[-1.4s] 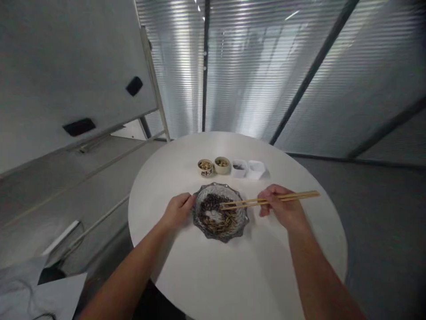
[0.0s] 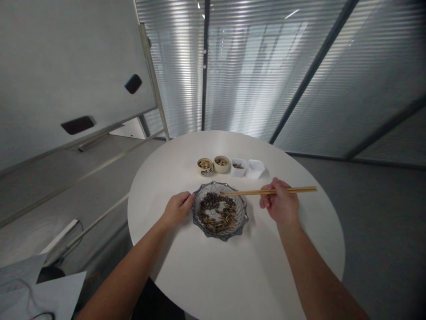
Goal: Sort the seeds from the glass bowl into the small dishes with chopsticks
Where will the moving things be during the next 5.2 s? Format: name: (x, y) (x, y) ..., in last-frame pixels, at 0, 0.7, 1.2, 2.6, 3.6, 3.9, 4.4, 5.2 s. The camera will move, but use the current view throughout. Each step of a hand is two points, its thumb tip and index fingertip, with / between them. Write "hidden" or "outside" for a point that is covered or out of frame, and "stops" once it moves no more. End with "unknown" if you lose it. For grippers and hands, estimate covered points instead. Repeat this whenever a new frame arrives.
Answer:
pair of wooden chopsticks: (270, 191) (276, 180) (268, 190) (256, 206) (256, 202) (262, 195) (278, 180) (279, 201)
right hand: (272, 178)/(271, 189) (284, 170)/(275, 177) (268, 181)/(264, 187) (245, 200)/(247, 207) (251, 191)/(251, 202) (266, 183)/(262, 193) (284, 170)/(276, 177) (275, 191)/(270, 199)

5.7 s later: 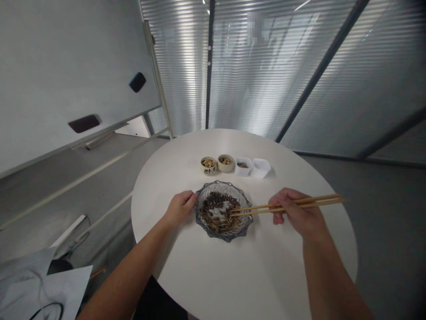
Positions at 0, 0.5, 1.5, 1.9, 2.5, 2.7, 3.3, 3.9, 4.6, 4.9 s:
pair of wooden chopsticks: (288, 206) (291, 200) (292, 181) (289, 189) (285, 203) (282, 203) (279, 203) (292, 192) (289, 181) (295, 195)
right hand: (276, 195)/(274, 206) (290, 183)/(285, 196) (300, 170)/(288, 177) unknown

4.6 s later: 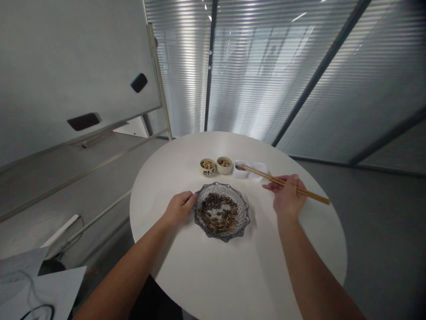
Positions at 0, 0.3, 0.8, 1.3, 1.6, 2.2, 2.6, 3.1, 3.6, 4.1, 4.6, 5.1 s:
pair of wooden chopsticks: (285, 184) (290, 197) (272, 201) (277, 200) (289, 191) (286, 184) (296, 199) (285, 206) (285, 204) (294, 188) (286, 184) (303, 211)
right hand: (295, 173)/(280, 178) (294, 185)/(279, 193) (268, 190)/(259, 200) (280, 184)/(270, 197) (303, 179)/(286, 189) (299, 174)/(281, 179) (290, 184)/(279, 193) (270, 194)/(266, 207) (276, 189)/(270, 202) (312, 178)/(298, 187) (291, 173)/(280, 179) (277, 198)/(276, 203)

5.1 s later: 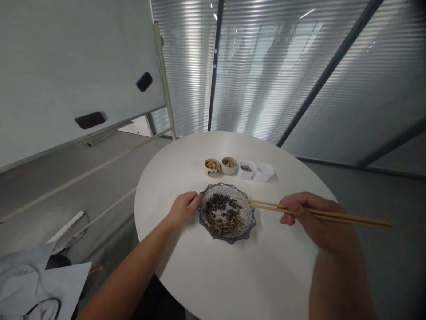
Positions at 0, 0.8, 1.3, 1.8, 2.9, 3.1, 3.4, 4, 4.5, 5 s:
pair of wooden chopsticks: (313, 214) (289, 203) (285, 202) (300, 191) (265, 206) (258, 209) (255, 210) (266, 201) (290, 185) (276, 193)
right hand: (285, 201)/(284, 205) (273, 195)/(272, 203) (276, 187)/(272, 201) (308, 177)/(296, 190) (261, 198)/(256, 205) (253, 198)/(249, 208) (248, 199)/(245, 210) (270, 187)/(263, 197) (300, 175)/(289, 182) (285, 184)/(275, 192)

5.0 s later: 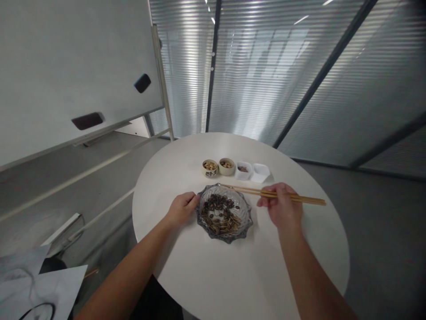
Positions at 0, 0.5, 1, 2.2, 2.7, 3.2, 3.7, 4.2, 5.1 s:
pair of wooden chopsticks: (272, 194) (249, 210) (249, 210) (282, 186) (274, 193) (252, 212) (253, 210) (274, 192) (284, 188)
right hand: (281, 184)/(271, 192) (240, 203)/(240, 209) (241, 200)/(240, 212) (287, 176)/(279, 183) (280, 185)/(273, 190) (245, 202)/(242, 212) (248, 196)/(244, 210) (284, 183)/(278, 192) (283, 177)/(279, 182)

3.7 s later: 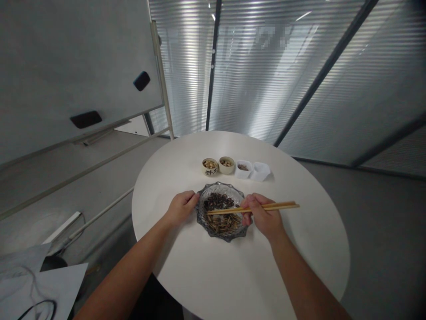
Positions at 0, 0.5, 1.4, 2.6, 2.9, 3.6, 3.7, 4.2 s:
pair of wooden chopsticks: (253, 209) (275, 190) (285, 186) (258, 209) (261, 207) (260, 205) (262, 205) (259, 208)
right hand: (248, 195)/(244, 209) (285, 181)/(279, 191) (284, 176)/(280, 180) (256, 195)/(253, 208) (257, 194)/(253, 206) (260, 191)/(257, 205) (262, 190)/(259, 203) (256, 195)/(254, 207)

